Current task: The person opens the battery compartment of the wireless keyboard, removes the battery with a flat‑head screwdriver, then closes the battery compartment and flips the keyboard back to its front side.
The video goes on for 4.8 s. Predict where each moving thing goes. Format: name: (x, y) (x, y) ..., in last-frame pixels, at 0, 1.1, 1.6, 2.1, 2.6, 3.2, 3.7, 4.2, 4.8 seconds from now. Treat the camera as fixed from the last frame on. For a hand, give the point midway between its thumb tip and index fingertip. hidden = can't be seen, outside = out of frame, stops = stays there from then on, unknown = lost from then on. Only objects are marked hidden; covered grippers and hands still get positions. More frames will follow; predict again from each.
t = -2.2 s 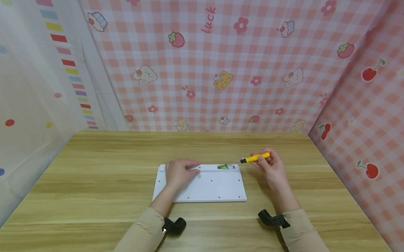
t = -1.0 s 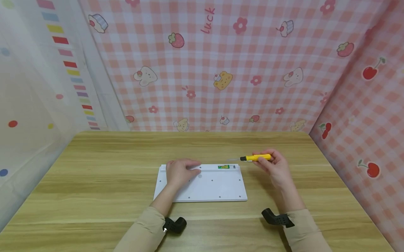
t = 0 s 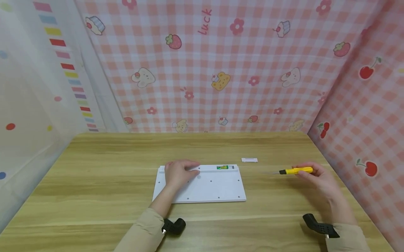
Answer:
yellow-handled screwdriver: (290, 172) (296, 184) stops
right hand: (291, 168) (296, 176) (297, 174) (300, 169) (262, 165) (229, 163) (224, 163) stops

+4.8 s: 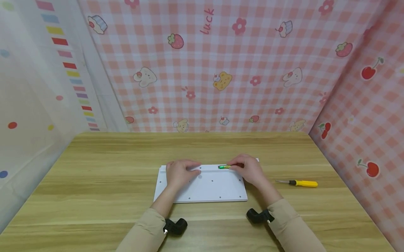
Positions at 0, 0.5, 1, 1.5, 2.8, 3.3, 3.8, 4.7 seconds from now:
green battery: (224, 167) (225, 158) (210, 149) (207, 152) stops
right hand: (226, 163) (226, 157) (213, 148) (209, 150) (216, 149) (238, 146) (245, 153) (246, 157)

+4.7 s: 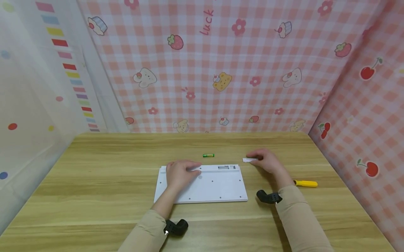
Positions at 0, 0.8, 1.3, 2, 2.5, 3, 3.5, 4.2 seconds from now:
white battery cover: (250, 160) (252, 161) (252, 161) (253, 162) (246, 163) (235, 162) (227, 165) (225, 167)
right hand: (246, 157) (250, 158) (251, 159) (251, 159) (244, 159) (234, 160) (226, 162) (225, 164)

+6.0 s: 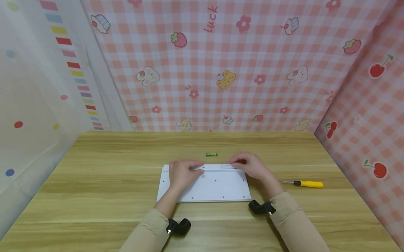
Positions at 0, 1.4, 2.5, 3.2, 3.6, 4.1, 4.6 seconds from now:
white wireless keyboard: (204, 183) (204, 183) (204, 183) (204, 183) (204, 183) (205, 183) (205, 174)
left hand: (203, 164) (203, 164) (203, 165) (228, 181) (235, 181) (239, 180) (239, 165)
right hand: (228, 162) (228, 167) (236, 165) (241, 170) (243, 175) (248, 172) (249, 167)

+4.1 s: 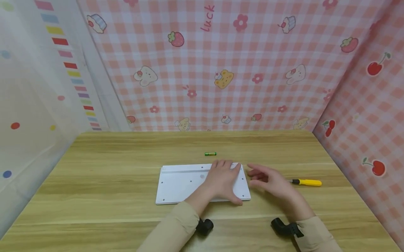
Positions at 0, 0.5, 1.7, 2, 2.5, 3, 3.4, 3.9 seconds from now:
white wireless keyboard: (203, 183) (204, 174) (209, 157) (213, 156) (218, 154) (216, 153) (213, 156) (212, 164)
left hand: (238, 180) (237, 165) (220, 128) (213, 125) (209, 124) (194, 129) (182, 141) (175, 157)
right hand: (246, 172) (248, 166) (233, 169) (234, 167) (233, 167) (240, 165) (247, 162) (250, 160)

